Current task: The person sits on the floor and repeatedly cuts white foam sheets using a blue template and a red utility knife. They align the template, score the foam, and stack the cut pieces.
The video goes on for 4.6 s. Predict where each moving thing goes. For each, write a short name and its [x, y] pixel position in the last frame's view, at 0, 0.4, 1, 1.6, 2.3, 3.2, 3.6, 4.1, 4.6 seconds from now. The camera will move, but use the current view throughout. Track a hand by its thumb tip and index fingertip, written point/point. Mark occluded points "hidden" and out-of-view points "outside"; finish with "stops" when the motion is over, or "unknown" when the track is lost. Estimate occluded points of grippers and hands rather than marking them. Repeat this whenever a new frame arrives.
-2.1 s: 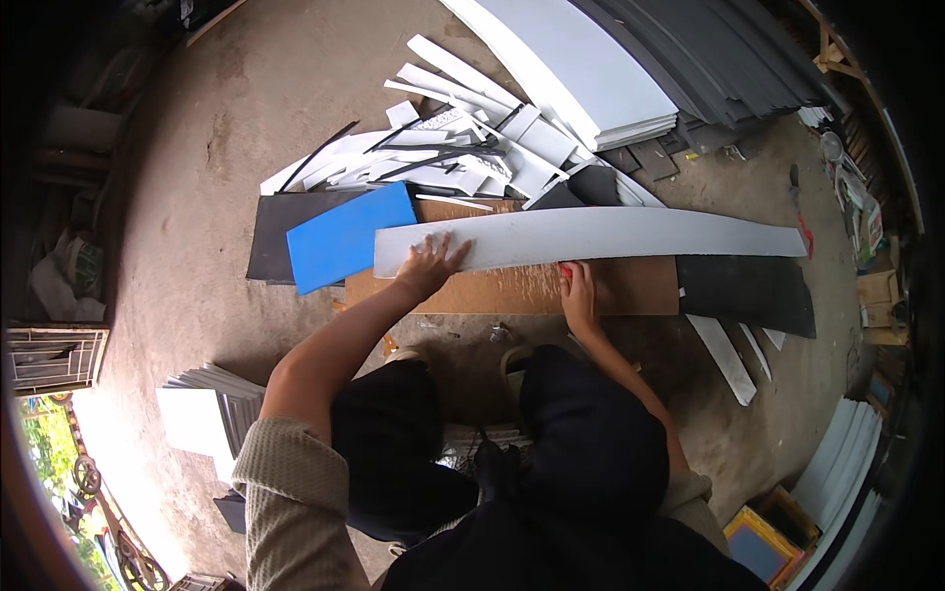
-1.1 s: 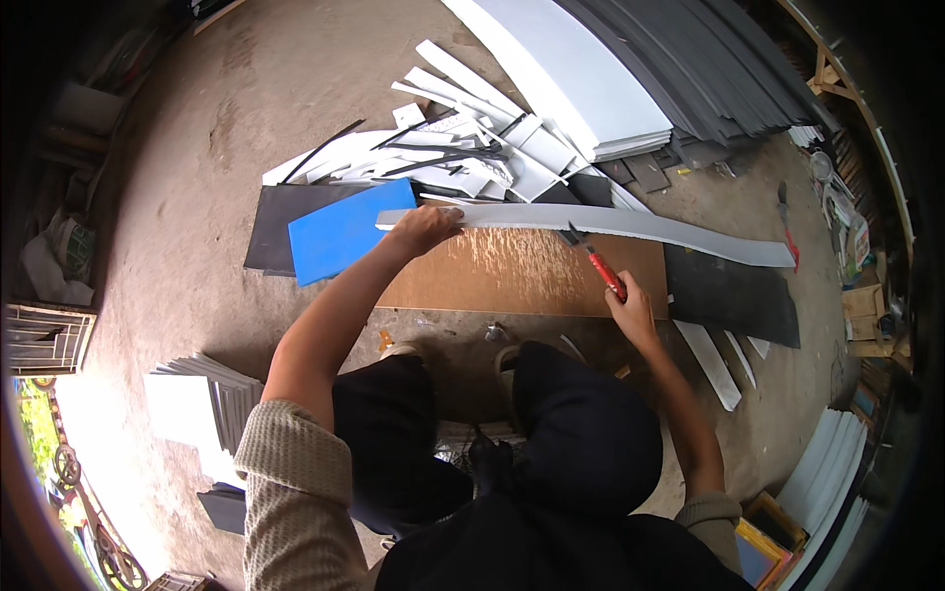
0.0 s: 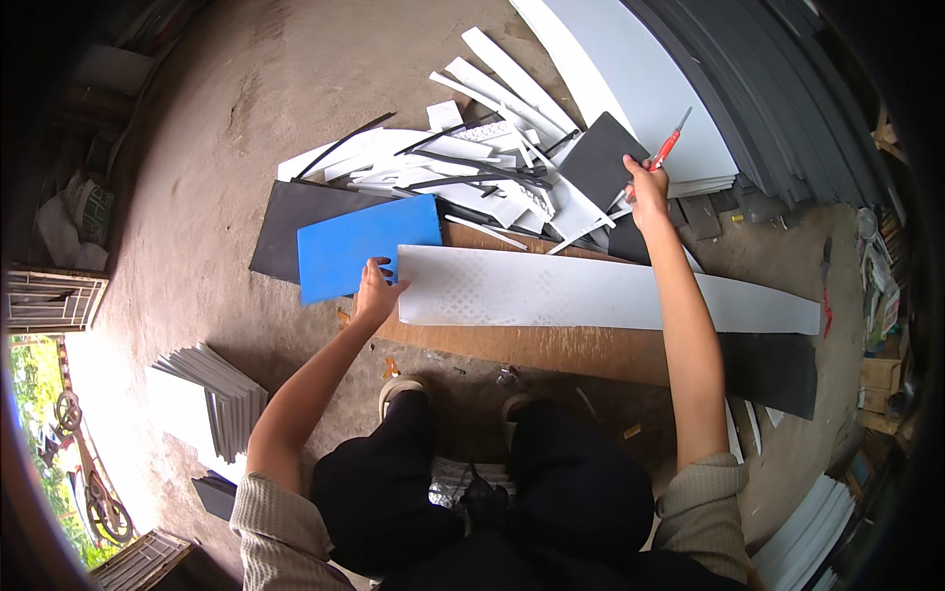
long white foam strip: [602, 293] [602, 293] [602, 293] [602, 293] [557, 308] [567, 302] stops
blue rectangular template: [366, 245] [368, 249] [282, 216] [460, 256] [475, 255] [437, 268] [439, 268] [447, 268] [456, 269]
red utility knife: [667, 145] [512, 223] [486, 204] [601, 255] [584, 263] stops
small black foam rectangle: [602, 160] [544, 162] stops
left hand: [411, 285]/[386, 263] [322, 279]/[305, 300] [233, 269]/[238, 271] [410, 283]/[401, 271] [382, 270]/[376, 262] [382, 288]/[380, 271] [385, 287]/[381, 270] [381, 287]/[376, 272] [377, 287]/[373, 271]
right hand: [626, 157]/[633, 165] [511, 264]/[529, 250] [493, 240]/[510, 227] [605, 280]/[626, 273] [540, 270]/[578, 237] [528, 282]/[566, 246] [527, 281]/[563, 243] [548, 270]/[554, 244] [541, 272]/[549, 255]

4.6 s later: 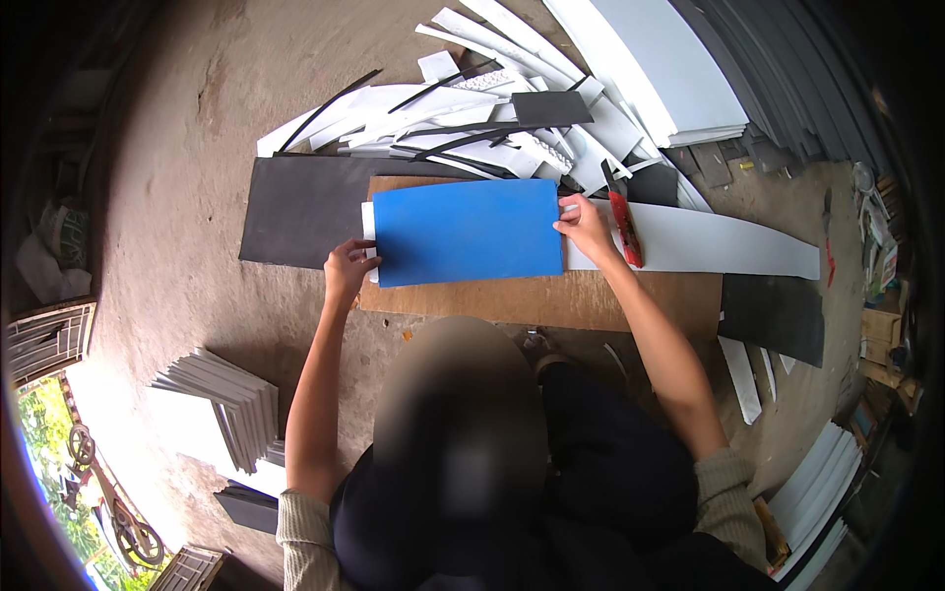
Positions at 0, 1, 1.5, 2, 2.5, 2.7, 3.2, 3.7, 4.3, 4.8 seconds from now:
left hand: [378, 261]/[370, 245] [391, 254]/[387, 223] [388, 256]/[381, 221] [403, 274]/[390, 226] [407, 277]/[406, 234] [384, 259]/[371, 221] [383, 251]/[379, 226] [385, 254]/[379, 231] [381, 257]/[389, 240] [424, 282]/[403, 233]

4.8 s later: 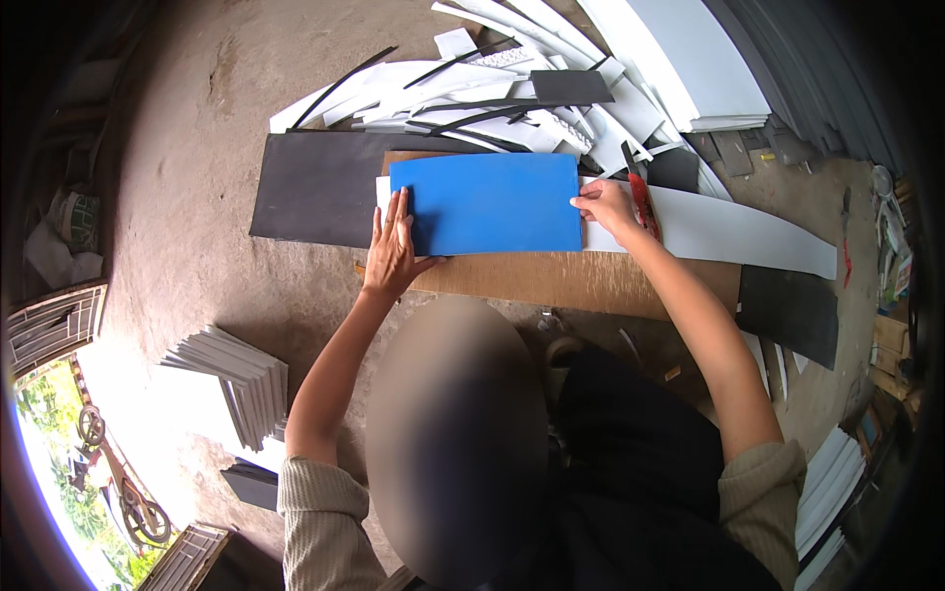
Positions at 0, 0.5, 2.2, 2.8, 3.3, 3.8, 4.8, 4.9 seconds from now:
left hand: [440, 259]/[420, 209] [559, 258]/[562, 184] [559, 240]/[562, 180] [561, 236]/[559, 174] [563, 236]/[559, 171] [554, 254]/[556, 176] stops
right hand: [571, 202]/[581, 195] [573, 207]/[583, 200] [573, 207]/[576, 208] [568, 262]/[575, 264] [571, 280]/[577, 276] [579, 209]/[582, 209] [577, 285]/[580, 286] [588, 278]/[592, 281]

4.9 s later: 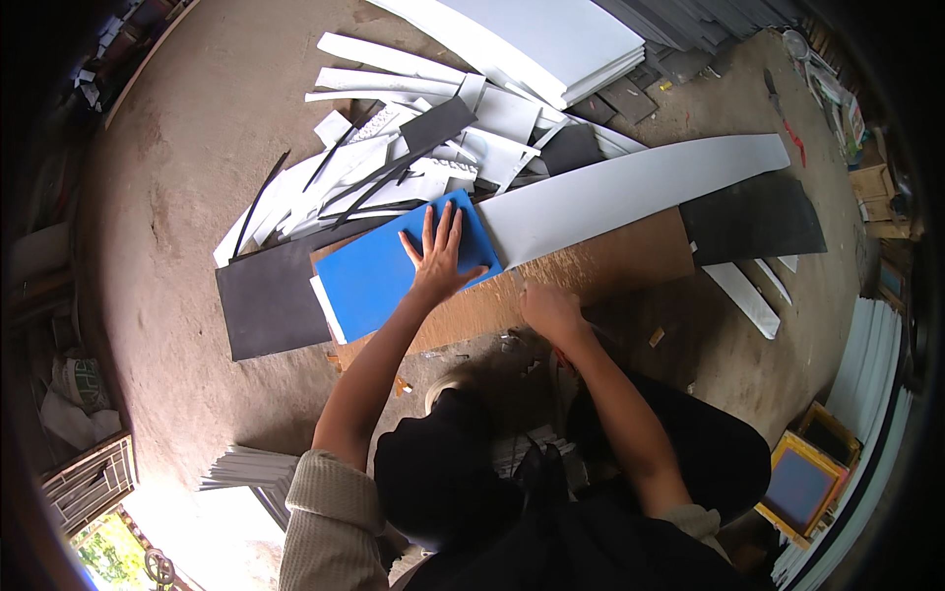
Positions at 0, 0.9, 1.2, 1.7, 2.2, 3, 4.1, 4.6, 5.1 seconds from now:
long white foam strip: [598, 197] [638, 188] stops
blue rectangular template: [403, 266] [397, 257] [401, 260] [398, 257] [346, 312] [372, 326] stops
red utility knife: hidden [513, 206] [479, 205] [428, 204] [506, 197] [428, 284] hidden [456, 270] [533, 330]
white foam rectangle: hidden [313, 282] [317, 285] [314, 285] [376, 212] [393, 241] hidden [379, 247] [407, 261]
left hand: [486, 277]/[456, 212] [411, 286]/[369, 281] [390, 301]/[380, 317] [386, 290]/[393, 293] [314, 290]/[305, 270] [349, 299]/[344, 280] [423, 300]/[371, 252] stops
right hand: [526, 291]/[533, 291] [498, 207]/[517, 207] [439, 221]/[442, 203] [444, 221]/[444, 205] [460, 175]/[479, 166] [408, 272]/[413, 257] [390, 245]/[401, 241] [415, 258]/[422, 264] [464, 292]/[471, 291]

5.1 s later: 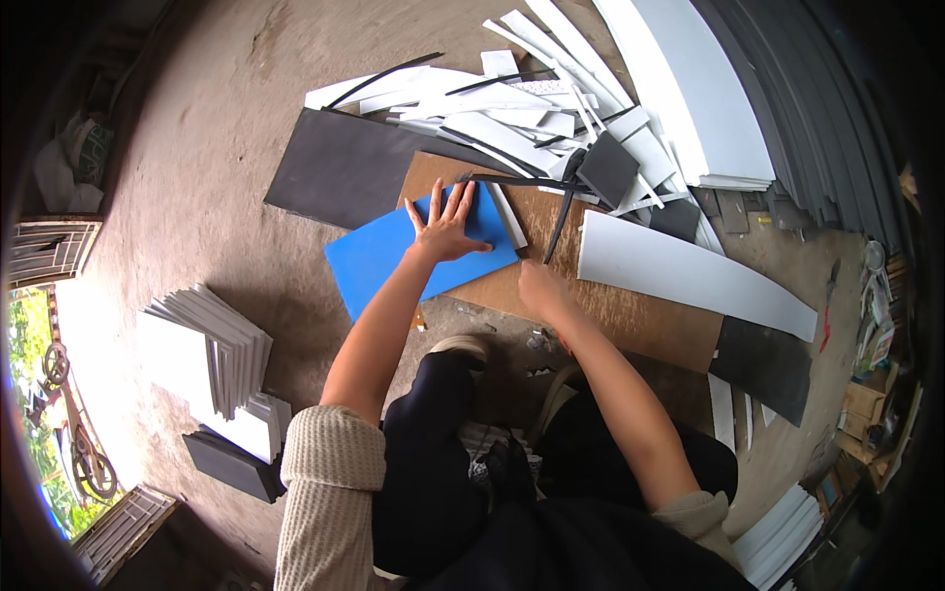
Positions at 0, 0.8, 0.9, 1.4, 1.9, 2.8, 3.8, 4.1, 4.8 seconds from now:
blue rectangular template: [419, 251] [416, 252] [416, 252] [416, 253] [417, 254] [420, 257] [429, 198] [387, 211] [487, 111]
red utility knife: [563, 340] [543, 294] [540, 288] [526, 258] [532, 277] [560, 257] [567, 293] stops
white foam rectangle: [503, 216] hidden hidden hidden [492, 195] hidden hidden [284, 136] [434, 342]
narrow white foam offcut: hidden hidden hidden hidden hidden [500, 211] [647, 128] hidden hidden
right hand: [528, 273]/[531, 276] [485, 190]/[492, 188] [482, 189]/[490, 188] [488, 190]/[492, 192] [509, 230]/[510, 243] [561, 229]/[575, 219] [653, 80]/[657, 68] [486, 160]/[510, 95] [564, 101]/[562, 91]

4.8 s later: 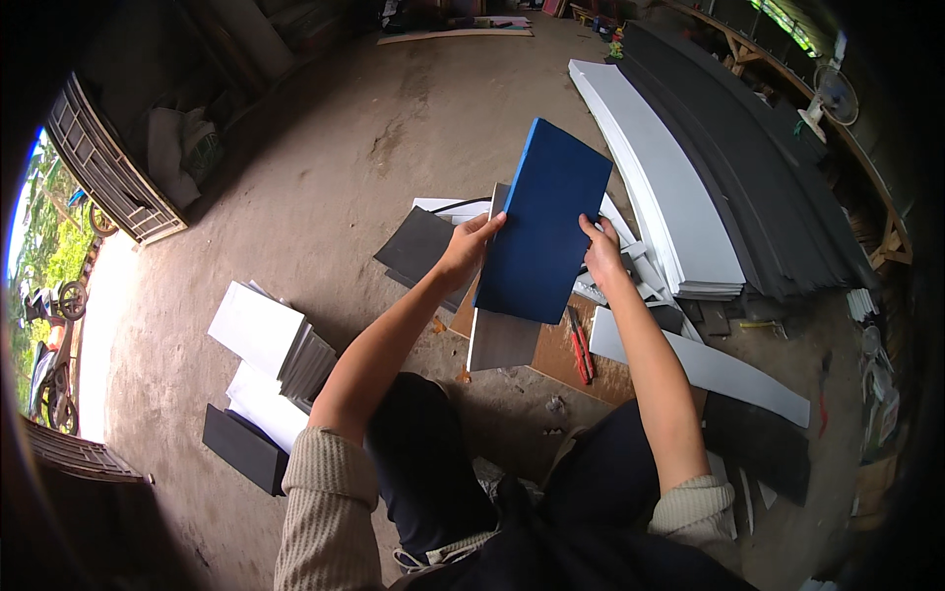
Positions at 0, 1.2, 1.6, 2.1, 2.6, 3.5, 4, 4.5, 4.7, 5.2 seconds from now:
blue rectangular template: [543, 222] [532, 297] stops
white foam rectangle: [499, 334] [491, 189] [457, 216] [497, 214] [425, 151] [224, 415] [250, 420] stops
left hand: [502, 212]/[514, 222] [416, 219]/[412, 227] [385, 255]/[379, 250] [415, 260]/[424, 263] [404, 239]/[359, 236] [278, 452]/[266, 446] [284, 449]/[271, 441] [289, 450]/[277, 441] [295, 447]/[289, 439] [313, 375]/[308, 368]
right hand: [581, 215]/[581, 213] [547, 212]/[540, 218] [518, 208]/[525, 212] [515, 225]/[517, 215] [464, 230]/[474, 194] [298, 411]/[296, 400] [313, 415]/[315, 412] [316, 417]/[319, 414] [313, 410]/[322, 396] [449, 285]/[452, 275]

